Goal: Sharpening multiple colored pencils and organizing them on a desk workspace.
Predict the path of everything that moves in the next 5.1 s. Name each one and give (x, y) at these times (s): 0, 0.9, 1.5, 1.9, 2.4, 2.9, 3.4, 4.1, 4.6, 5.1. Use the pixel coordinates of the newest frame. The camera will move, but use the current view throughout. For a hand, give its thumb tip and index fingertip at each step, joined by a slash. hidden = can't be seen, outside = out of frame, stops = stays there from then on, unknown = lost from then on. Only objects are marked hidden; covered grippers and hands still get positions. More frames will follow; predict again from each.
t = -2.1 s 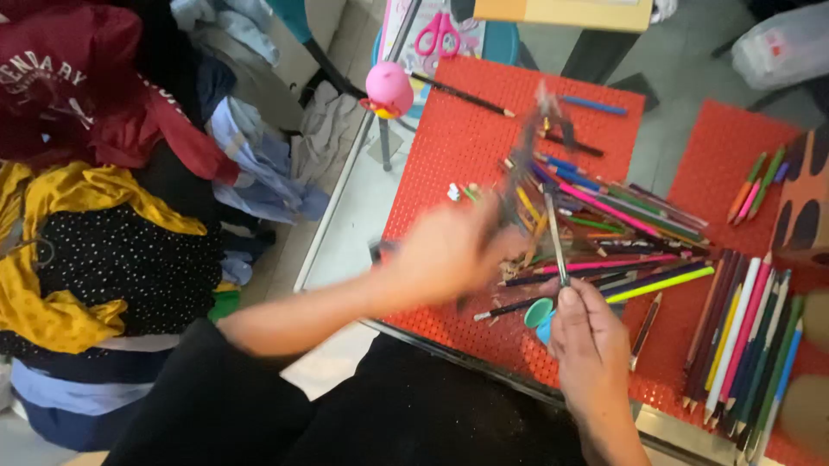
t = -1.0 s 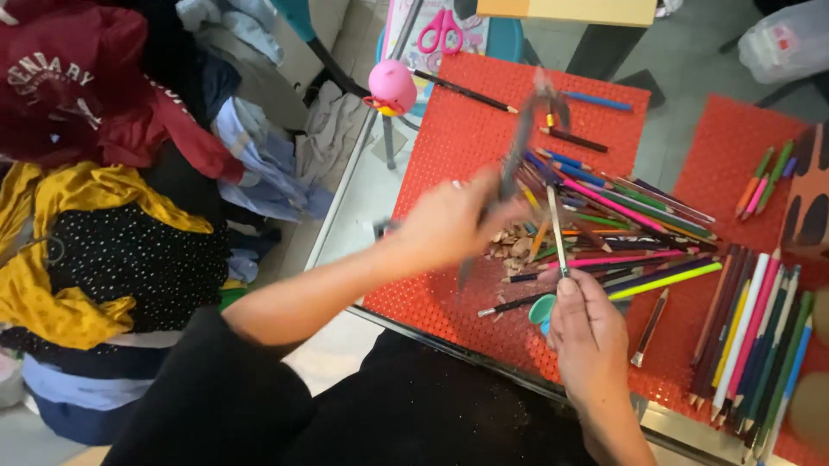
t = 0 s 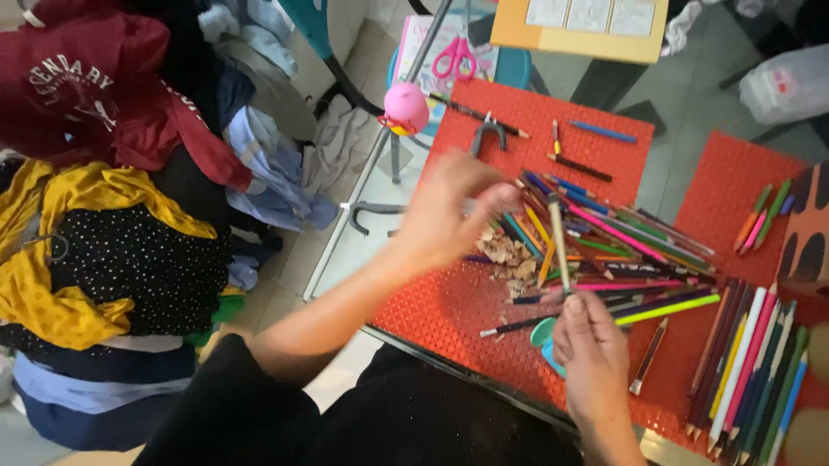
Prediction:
dark green pencil: (561, 252) (529, 257) (489, 278) (513, 302) (512, 331) (529, 334) (517, 278) (647, 347) hidden hidden
blue sharpener with green lid: (552, 347) (547, 340) (568, 352) (577, 361) (570, 386) (579, 383) (568, 361) (595, 344) stops
left hand: (510, 193)/(497, 182) (469, 181)/(484, 198) (438, 238)/(453, 248) (489, 273)/(485, 282) (473, 315)/(492, 300) (490, 315)/(520, 309) (485, 273)/(514, 254) (594, 348)/(607, 330) (670, 286)/(701, 231) (613, 275)/(638, 212)
right hand: (575, 301)/(553, 306) (561, 348)/(588, 321) (533, 350)/(594, 321) (551, 353)/(582, 319) (531, 413)/(545, 349) (547, 411)/(538, 360) (527, 365)/(564, 326) (658, 362)/(660, 335) (718, 329)/(743, 341) (728, 316)/(740, 330)

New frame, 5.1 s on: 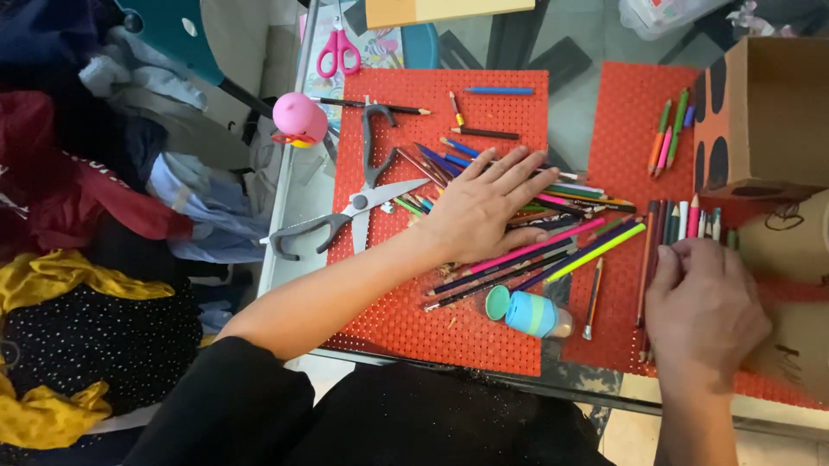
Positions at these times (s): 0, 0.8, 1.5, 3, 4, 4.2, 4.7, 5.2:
large gray-handled scissors: (360, 202) (361, 190) (348, 203) (458, 213) (473, 252) (458, 234) (451, 219) (454, 228)
black pencil: hidden (624, 195) (491, 365) (536, 267) (532, 283) (527, 281) (531, 274) (535, 282)
left hand: (545, 237)/(553, 167) (395, 193)/(359, 156) (369, 213)/(345, 195) (471, 222)/(443, 195) (473, 249)/(448, 216) (472, 233)/(444, 194) (466, 222)/(438, 191) (480, 237)/(447, 216)
right hand: (667, 246)/(682, 256) (684, 211)/(690, 211) (490, 329)/(483, 266) (539, 308)/(522, 283) (533, 311)/(516, 286) (526, 313)/(512, 290) (543, 316)/(519, 283) (546, 318)/(522, 295)

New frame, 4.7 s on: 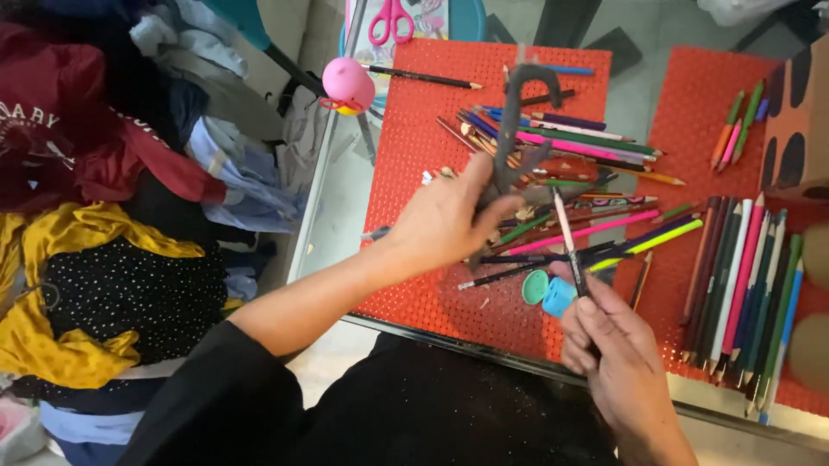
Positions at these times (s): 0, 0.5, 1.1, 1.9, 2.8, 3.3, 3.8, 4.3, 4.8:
large gray-handled scissors: (499, 197) (500, 206) (517, 247) (497, 195) (495, 189) (497, 185) (475, 170) (455, 189) (455, 189)
black pencil: (574, 261) (577, 270) (572, 259) (570, 267) (561, 268) (561, 262) (554, 259) (564, 241) (561, 191)
left hand: (515, 200)/(489, 167) (529, 217)/(495, 194) (533, 254)/(520, 198) (523, 217)/(504, 191) (519, 218)/(498, 193) (514, 213)/(489, 184) (497, 193)/(476, 145) (535, 157)/(542, 155) (562, 183)/(575, 192)
right hand: (583, 304)/(558, 270) (585, 306)/(560, 282) (583, 301)/(567, 273) (576, 302)/(554, 280) (571, 302)/(547, 284) (567, 298)/(545, 278) (566, 302)/(548, 281) (569, 278)/(551, 265) (582, 272)/(562, 270)

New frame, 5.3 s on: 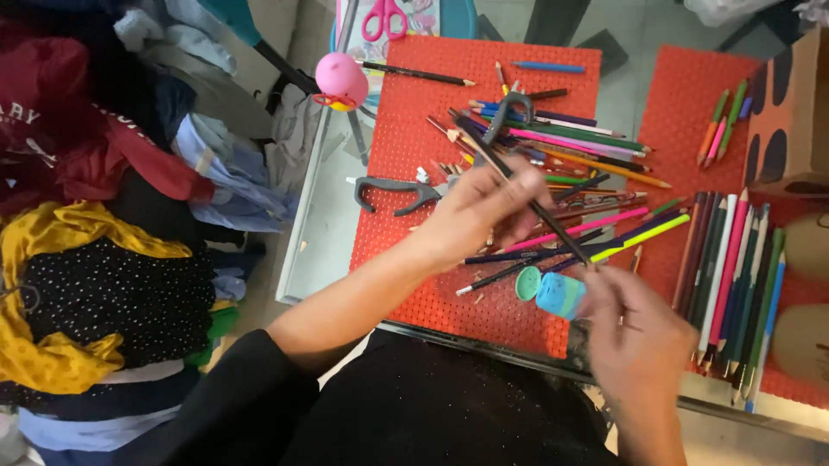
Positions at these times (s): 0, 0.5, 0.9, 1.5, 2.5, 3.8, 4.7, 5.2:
long dark purple pencil: hidden hidden hidden hidden hidden (626, 281) (698, 186) (636, 204)
neon yellow marker: (640, 238) (640, 238) (640, 238) (640, 238) (640, 238) (635, 284) (708, 260) (699, 213)
loose pile of colored pencils: (560, 181) (560, 181) (560, 181) (560, 181) (597, 221) (576, 207) (580, 197) (580, 197)
left hand: (525, 174)/(535, 192) (497, 174)/(516, 198) (641, 296)/(660, 281) (729, 346)/(760, 336) (654, 324)/(697, 281) (573, 295)/(621, 230) (648, 129)/(666, 140) (566, 166)/(578, 166)
right hand: (598, 276)/(594, 269) (619, 268)/(615, 257) (696, 316)/(732, 302) (774, 389)/(812, 379) (729, 387)/(742, 374) (656, 289)/(656, 258) (753, 297)/(753, 270) (717, 256)/(759, 224)

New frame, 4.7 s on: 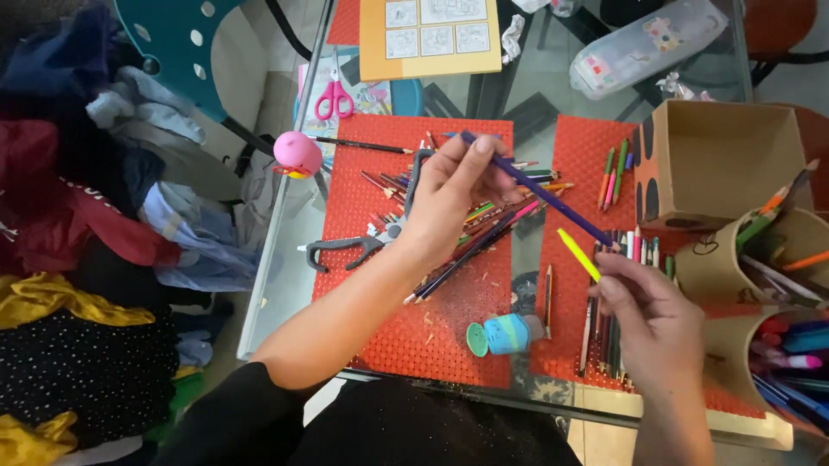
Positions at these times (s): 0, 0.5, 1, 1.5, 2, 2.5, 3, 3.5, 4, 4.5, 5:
large gray-handled scissors: (392, 230) (392, 230) (392, 230) (388, 235) (376, 236) (447, 240) (355, 206) (317, 240) (321, 239) (328, 232) (328, 232)
long dark purple pencil: (539, 190) (488, 208) (489, 229) (503, 265) (516, 263) (530, 270) (576, 208) (484, 263) hidden hidden hidden
neon yellow marker: (580, 256) (562, 219) stops
loose pile of colored pencils: (479, 217) (479, 217) (479, 217) (479, 217) (479, 217) (479, 217) (479, 217) (479, 217) (450, 220) (473, 222) (477, 219)
short purple pencil: hidden hidden hidden hidden hidden hidden (373, 278) (373, 278) (373, 278) (411, 281) (396, 258)
left hand: (482, 146)/(503, 154) (428, 181)/(440, 180) (481, 228)/(487, 217) (393, 262)/(374, 228) (395, 252)/(365, 239) (461, 254)/(452, 244) (375, 217)/(349, 218) (338, 240)/(314, 234) (340, 241)/(316, 229) (400, 304)/(391, 281) (381, 277)/(392, 250)
right hand: (604, 282)/(603, 259) (554, 246)/(576, 216) (531, 279)/(539, 264) (522, 311)/(525, 315) (521, 313)/(516, 309) (533, 310)/(525, 299) (580, 248)/(599, 236) (512, 274)/(518, 256) (462, 303)/(434, 265) (511, 298)/(500, 267) (523, 285)/(519, 259)

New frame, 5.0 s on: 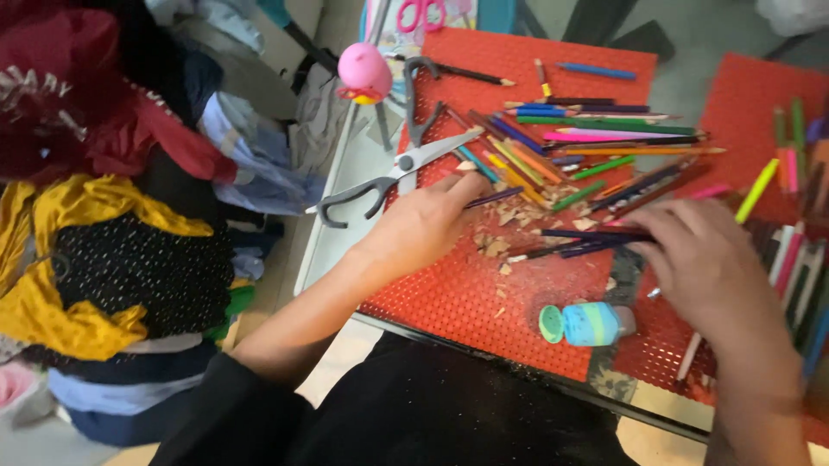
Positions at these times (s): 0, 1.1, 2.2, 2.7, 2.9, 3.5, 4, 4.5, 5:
bunch of long colored pencils: (788, 285) (770, 278) (753, 263) (769, 264) (772, 268) (758, 254) (758, 240) (754, 254) (760, 272)
loose pile of colored pencils: (589, 162) (612, 157) (571, 146) (569, 141) (569, 141) (610, 143) (646, 174) stops
bunch of short crayons: (793, 146) (793, 146) (793, 146) (793, 146) (793, 146) (793, 146) (793, 146) (813, 147) (681, 158)
light brown pencil: hidden hidden (742, 246) (745, 226) (751, 194) (634, 259) hidden hidden hidden
left hand: (465, 217)/(483, 188) (658, 302)/(700, 279) (649, 243)/(671, 198) (783, 181)/(763, 178) (767, 119)/(757, 135) (700, 213)/(673, 200) (709, 263)/(693, 263) (796, 118)/outside (670, 144)/(679, 134)
right hand: (635, 249)/(638, 218) (718, 301)/outside (733, 252)/(782, 223) (730, 259)/(755, 227) (729, 262)/(755, 227) (748, 250)/(821, 211) (742, 259)/(803, 228) (700, 287)/(759, 239) (709, 304)/(762, 261)

